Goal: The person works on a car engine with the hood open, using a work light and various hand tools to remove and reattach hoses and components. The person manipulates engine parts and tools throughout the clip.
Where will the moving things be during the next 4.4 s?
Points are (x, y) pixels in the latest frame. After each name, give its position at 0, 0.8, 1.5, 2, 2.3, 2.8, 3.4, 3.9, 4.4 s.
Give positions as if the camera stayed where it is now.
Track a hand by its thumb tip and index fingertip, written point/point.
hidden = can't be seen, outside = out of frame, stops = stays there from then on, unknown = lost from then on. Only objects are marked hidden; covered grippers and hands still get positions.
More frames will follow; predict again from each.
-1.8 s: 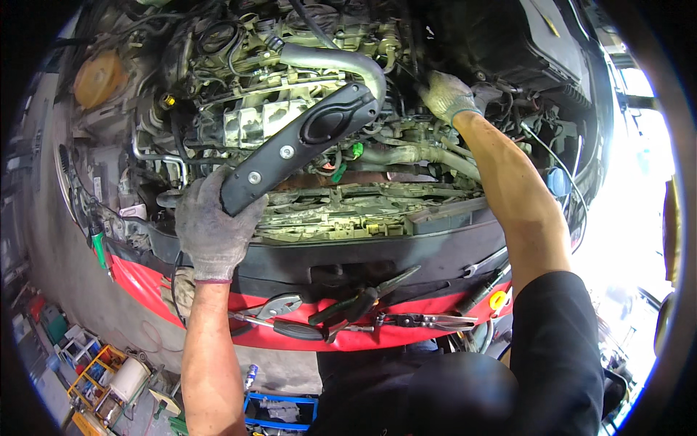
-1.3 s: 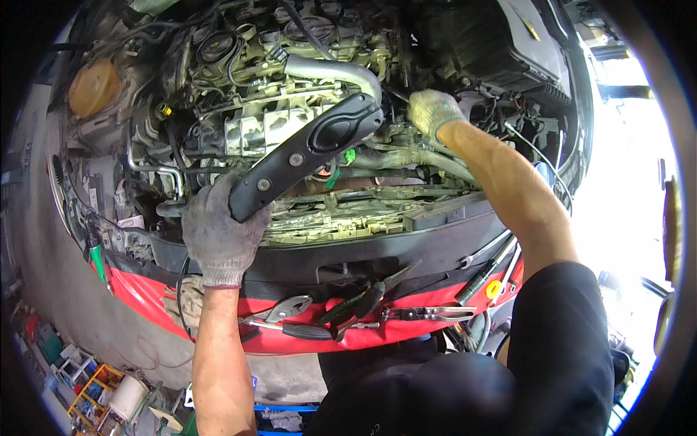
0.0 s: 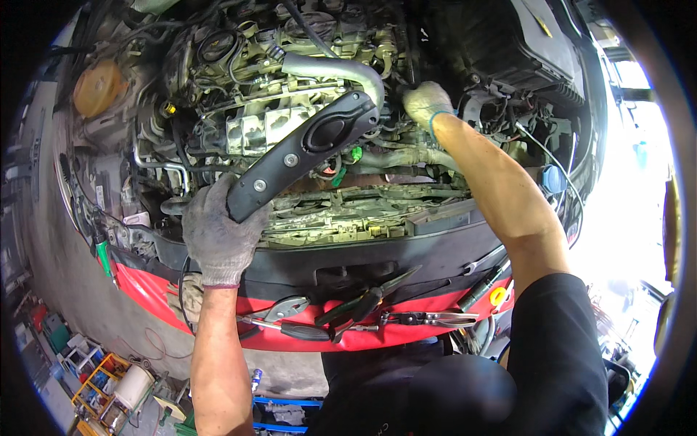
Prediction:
slim metal wrench: (399, 92) (425, 86) (414, 91) (395, 82) (397, 85) (398, 89) (400, 88) (412, 87) (407, 94)
right hand: (405, 92)/(412, 100) (427, 92)/(434, 89) (418, 106)/(425, 115) (395, 92)/(397, 103) (393, 89)/(401, 102) (396, 86)/(406, 99) (396, 86)/(404, 99) (406, 92)/(419, 91) (413, 103)/(421, 106)

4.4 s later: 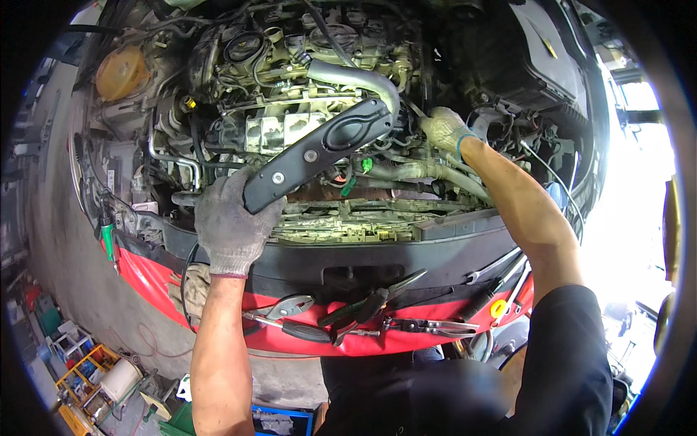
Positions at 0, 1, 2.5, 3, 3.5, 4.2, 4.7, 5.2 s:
black handheld LED work light: (318, 152) (319, 158) (319, 172) (322, 171) (320, 181) (317, 182) (316, 173) (318, 184)
left hand: (277, 202)/(248, 171) (276, 205)/(249, 172) (291, 216)/(269, 197) (297, 212)/(275, 191) (286, 223)/(270, 199) (280, 222)/(264, 202) (283, 219)/(267, 195) (286, 222)/(272, 201)
right hand: (422, 119)/(431, 123) (394, 107)/(405, 109) (423, 108)/(432, 108) (436, 107)/(448, 108) (421, 116)/(434, 108) (420, 121)/(433, 116) (432, 111)/(449, 108) (439, 115)/(446, 110)

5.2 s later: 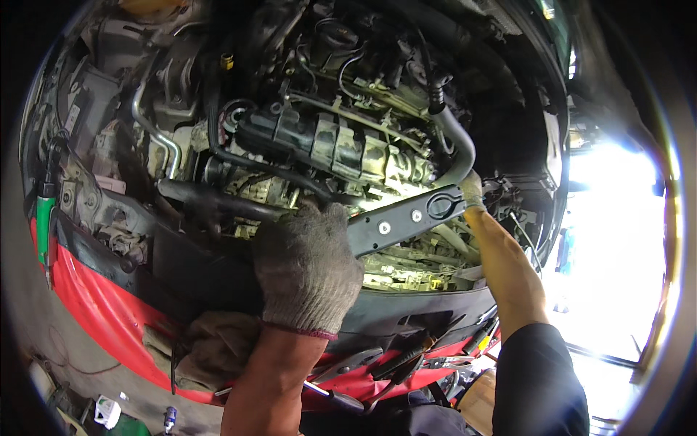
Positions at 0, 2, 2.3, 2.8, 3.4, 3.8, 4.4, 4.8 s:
black handheld LED work light: (401, 222) (180, 85) (151, 153) (144, 154) (117, 175) (114, 167) (108, 187) (108, 187)
slim metal wrench: hidden hidden hidden (409, 201) hidden hidden (372, 237) (372, 237)
left hand: (342, 258)/(328, 229) (110, 229)/(52, 177) (133, 251)/(94, 226) (141, 240)/(106, 215) (111, 259)/(69, 216) (108, 259)/(67, 213) (198, 280)/(187, 260) (201, 280)/(192, 262)
right hand: (444, 172)/(448, 168) (481, 316)/(478, 314) (488, 315)/(497, 316) (467, 274)/(471, 264) unknown

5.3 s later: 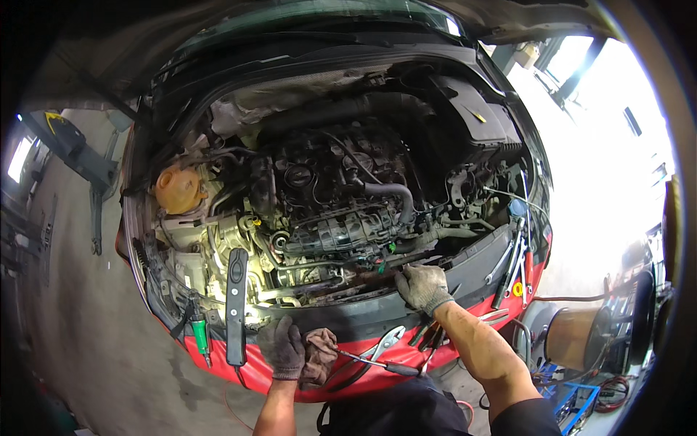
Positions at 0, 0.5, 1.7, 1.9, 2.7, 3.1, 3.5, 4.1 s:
left hand: (296, 328)/(288, 320) (321, 213)/(319, 210) (304, 211)/(311, 209) (302, 211)/(308, 210) (307, 212)/(311, 210) (310, 214)/(316, 210) (317, 208)/(326, 207) (322, 215)/(319, 214)

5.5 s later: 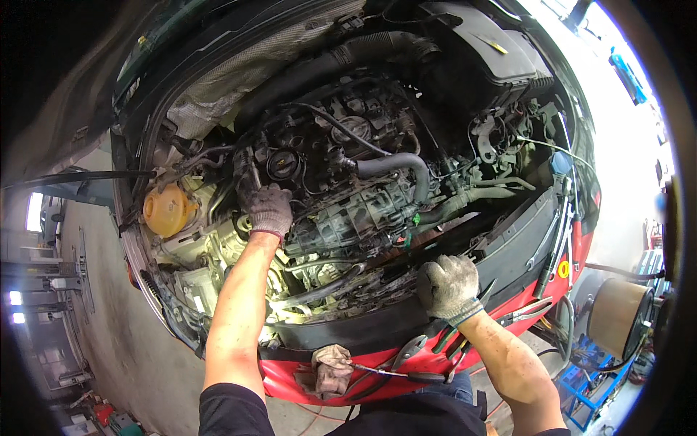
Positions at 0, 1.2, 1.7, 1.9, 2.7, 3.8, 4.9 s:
left hand: (284, 201)/(286, 198) (309, 190)/(298, 191) (304, 182)/(304, 185) (298, 199)/(300, 198) (312, 204)/(309, 205) (303, 213)/(309, 207) (292, 206)/(295, 202)
right hand: (424, 282)/(431, 276) (371, 255)/(365, 245) (308, 203)/(315, 197) (314, 200)/(324, 193) (324, 192)/(327, 184) (315, 200)/(315, 201) (311, 206)/(301, 197)

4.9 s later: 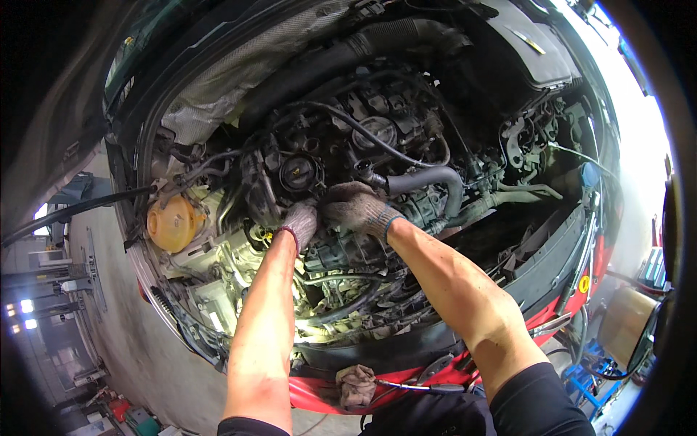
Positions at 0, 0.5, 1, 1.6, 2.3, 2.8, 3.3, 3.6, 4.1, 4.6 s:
left hand: (308, 213)/(310, 208) (309, 215)/(310, 207) (327, 219)/(327, 203) (310, 201)/(297, 197) (307, 206)/(311, 197) (308, 204)/(308, 201) (316, 201)/(314, 195) (315, 203)/(313, 196) (326, 202)/(326, 198) (314, 205)/(315, 199)
right hand: (330, 218)/(319, 208) (335, 214)/(332, 209) (327, 213)/(331, 215) (364, 236)/(365, 224) (369, 213)/(371, 207) (372, 214)/(372, 206) (369, 214)/(369, 206) (366, 216)/(366, 206) (337, 218)/(335, 209) (330, 193)/(329, 197)

